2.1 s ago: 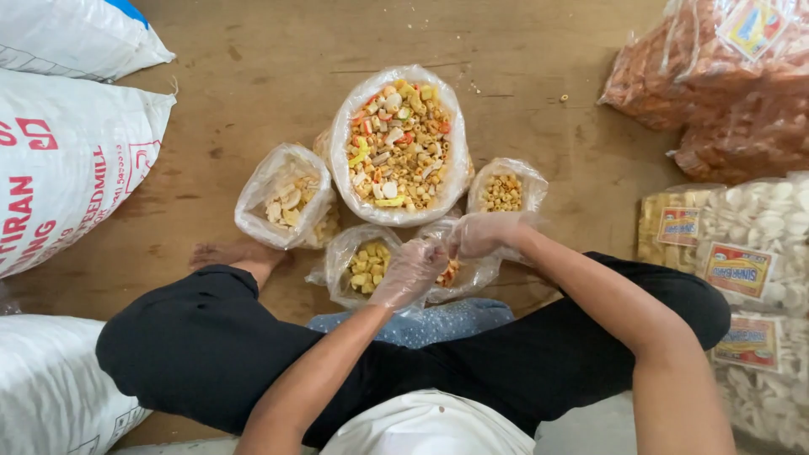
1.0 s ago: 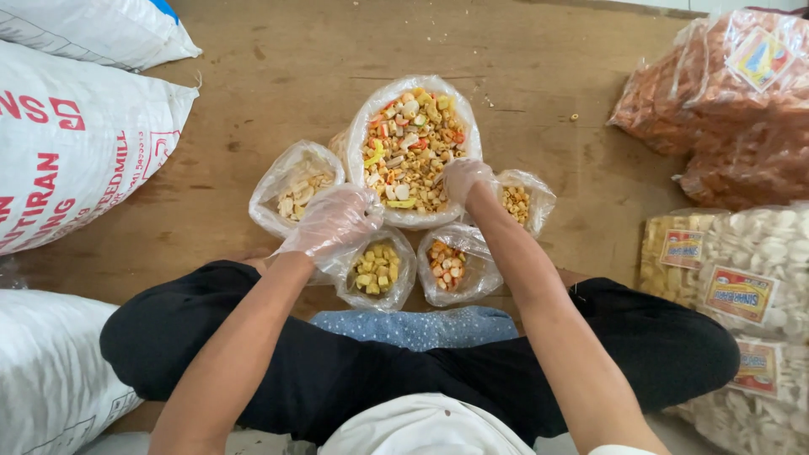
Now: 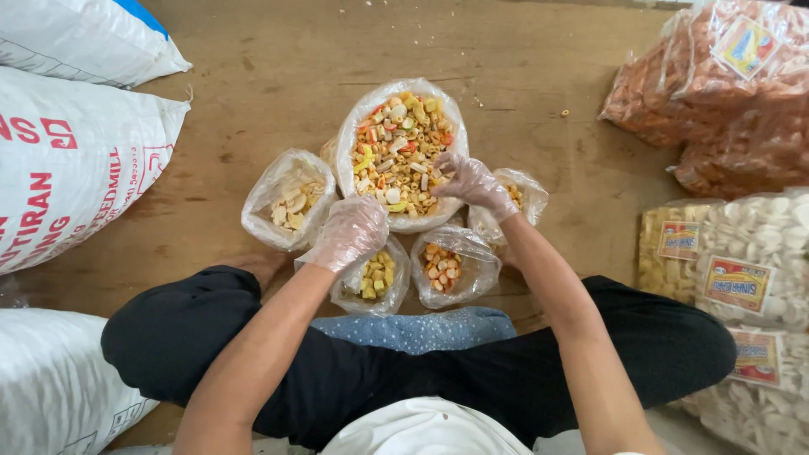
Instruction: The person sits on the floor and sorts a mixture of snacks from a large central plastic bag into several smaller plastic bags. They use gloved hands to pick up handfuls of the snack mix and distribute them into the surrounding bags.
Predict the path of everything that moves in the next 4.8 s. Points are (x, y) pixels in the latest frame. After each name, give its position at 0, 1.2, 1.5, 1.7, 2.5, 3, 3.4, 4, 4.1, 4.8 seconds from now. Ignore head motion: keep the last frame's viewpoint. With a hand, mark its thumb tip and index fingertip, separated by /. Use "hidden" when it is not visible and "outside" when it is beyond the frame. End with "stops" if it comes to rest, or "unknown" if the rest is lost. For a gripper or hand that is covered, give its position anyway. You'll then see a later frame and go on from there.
left hand: (371, 219)/(370, 223) (376, 213)/(369, 180) (367, 195)/(374, 186) (365, 188)/(364, 175) (381, 197)/(371, 199) (382, 194)/(376, 196) (380, 201)/(377, 204) (379, 203)/(377, 207) (379, 203)/(378, 207) (383, 193)/(384, 197)
right hand: (428, 191)/(430, 165) (451, 290)/(445, 279) (427, 248)/(415, 234) (421, 232)/(410, 216) (386, 186)/(386, 170) (402, 171)/(399, 166) (405, 180)/(404, 174) (385, 181)/(387, 171) (383, 183)/(386, 173) (380, 189)/(380, 182)

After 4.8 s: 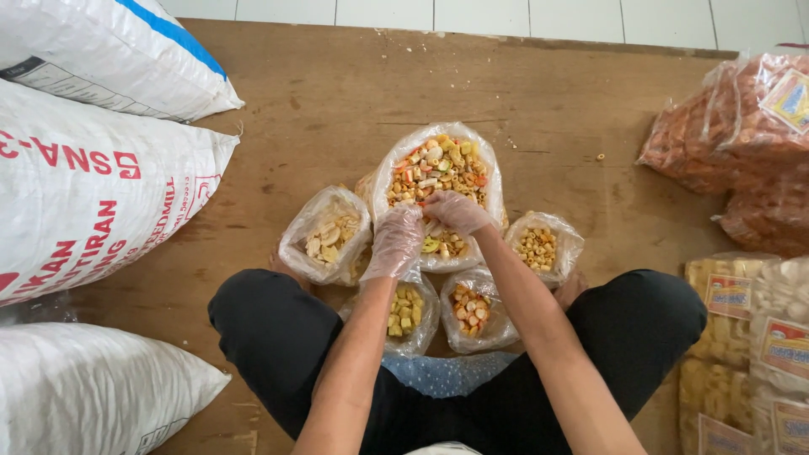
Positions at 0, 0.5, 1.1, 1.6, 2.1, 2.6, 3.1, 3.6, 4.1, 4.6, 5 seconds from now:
handful of orange and white crackers: hidden hidden hidden hidden hidden hidden hidden (450, 215) (432, 224) (435, 222) (436, 218)
left hand: (418, 220)/(419, 224) (422, 220)/(421, 225) (471, 292)/(469, 292) (480, 341)/(475, 325) (431, 267)/(424, 267) (435, 261)/(429, 267) (441, 238)/(436, 214) (456, 232)/(454, 218) (442, 228)/(436, 227) (437, 222)/(439, 220) (435, 225)/(439, 210)
right hand: (416, 215)/(416, 209) (435, 205)/(431, 205) (492, 287)/(486, 286) (496, 311)/(492, 309) (461, 214)/(455, 215) (480, 179)/(486, 193) (450, 218)/(455, 210) (448, 228)/(443, 212) (438, 239)/(429, 231) (443, 225)/(447, 208) (417, 214)/(432, 201)

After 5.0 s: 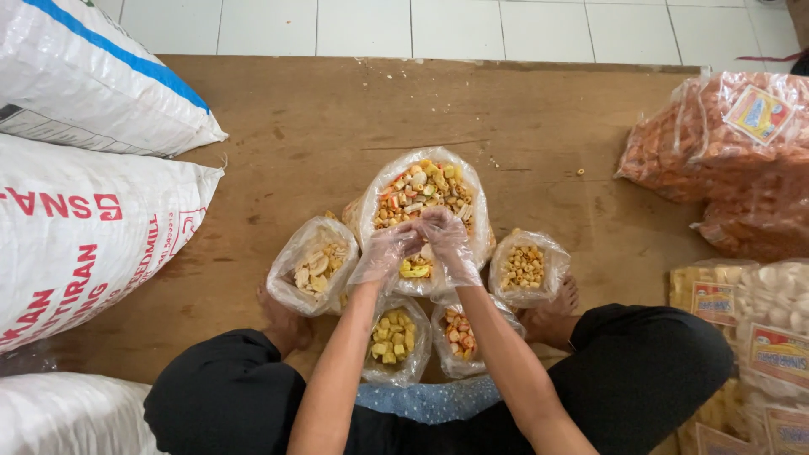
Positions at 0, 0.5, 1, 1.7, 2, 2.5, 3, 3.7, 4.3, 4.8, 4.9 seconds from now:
handful of orange and white crackers: (415, 230) (410, 236) (405, 237) (411, 247) (411, 244) (403, 244) hidden hidden (429, 259) stops
left hand: (413, 237)/(417, 223) (420, 244)/(418, 230) (405, 243)/(407, 234) (391, 236)/(412, 239) (412, 248)/(411, 236) (398, 236)/(403, 234) (402, 262)/(393, 269) (401, 269)/(405, 279) (417, 266)/(423, 253) (426, 253)/(435, 261) (425, 260)/(432, 259)
right hand: (395, 227)/(409, 214) (422, 194)/(424, 184) (404, 198)/(402, 202) (396, 214)/(396, 210) (389, 210)/(386, 203) (429, 231)/(422, 226) (493, 326)/(484, 325) (471, 328)/(472, 336) (418, 270)/(411, 255) (427, 272)/(438, 256) (430, 272)/(441, 258)

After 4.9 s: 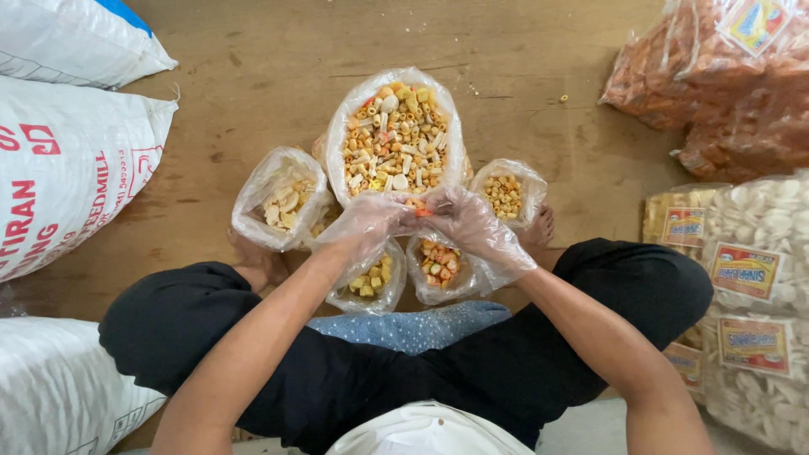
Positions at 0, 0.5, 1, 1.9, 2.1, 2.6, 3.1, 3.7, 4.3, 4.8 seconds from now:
handful of orange and white crackers: (420, 210) (412, 215) (423, 231) hidden hidden hidden hidden hidden hidden hidden
left hand: (409, 209)/(416, 209) (411, 223)/(416, 210) (412, 249)/(419, 220) (393, 226)/(387, 207) (398, 211)/(391, 190) (393, 215)/(388, 195) (402, 217)/(395, 200) (383, 220)/(390, 221) (402, 220)/(394, 211) (388, 219)/(379, 211)
right hand: (415, 221)/(426, 206) (431, 256)/(429, 237) (428, 247)/(415, 230) (441, 191)/(451, 201) (419, 197)/(423, 205) (419, 200)/(420, 204) (419, 197)/(420, 207) (430, 205)/(428, 209) (495, 197)/(505, 183) (410, 219)/(418, 215)

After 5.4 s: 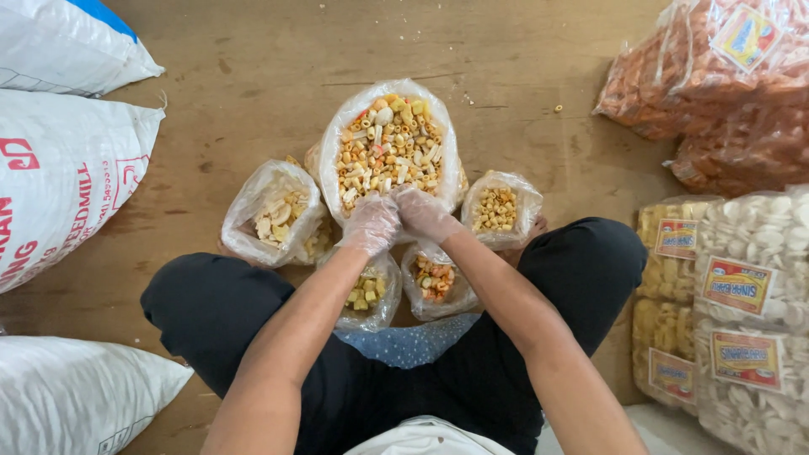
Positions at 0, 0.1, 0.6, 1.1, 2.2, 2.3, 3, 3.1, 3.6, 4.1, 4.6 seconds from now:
left hand: (389, 222)/(389, 217) (388, 220)/(390, 219) (390, 213)/(391, 218) (385, 213)/(383, 213) (397, 216)/(394, 211) (396, 217)/(393, 212) (387, 192)/(391, 196) (392, 188)/(393, 194) (422, 203)/(416, 193) (440, 224)/(427, 231) (403, 227)/(395, 216)
right hand: (397, 216)/(399, 213) (397, 217)/(400, 216) (399, 219)/(404, 223) (410, 219)/(412, 219) (412, 212)/(417, 213) (417, 199)/(421, 202) (477, 193)/(473, 182) (499, 195)/(495, 189) (444, 199)/(444, 182) (417, 213)/(408, 215) (481, 202)/(486, 213)

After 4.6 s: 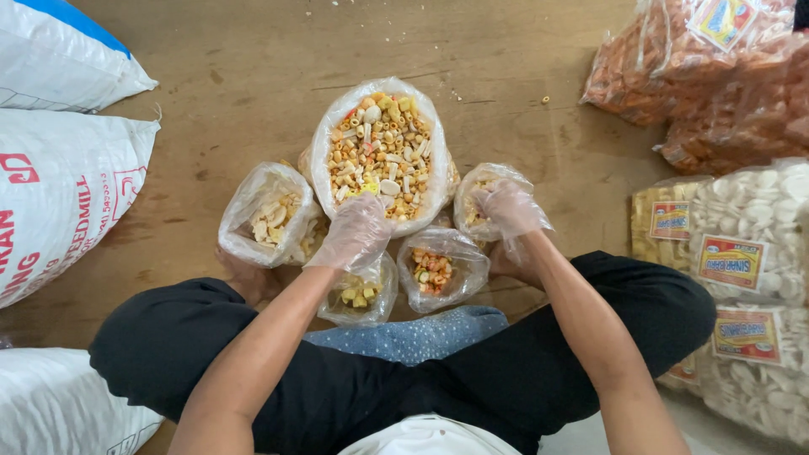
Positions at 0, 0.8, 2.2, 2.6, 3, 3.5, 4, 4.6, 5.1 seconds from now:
left hand: (395, 226)/(387, 215) (365, 236)/(367, 243) (376, 221)/(366, 200) (372, 229)/(362, 207) (382, 209)/(382, 207) (401, 195)/(398, 201) (406, 205)/(396, 208) (372, 201)/(381, 202) (355, 214)/(357, 211)
right hand: (471, 198)/(476, 208) (418, 203)/(412, 202) (390, 214)/(394, 224) (401, 206)/(393, 206) (388, 190)/(388, 180) (396, 199)/(388, 195) (397, 205)/(385, 202) (386, 192)/(388, 168) (396, 210)/(392, 205)

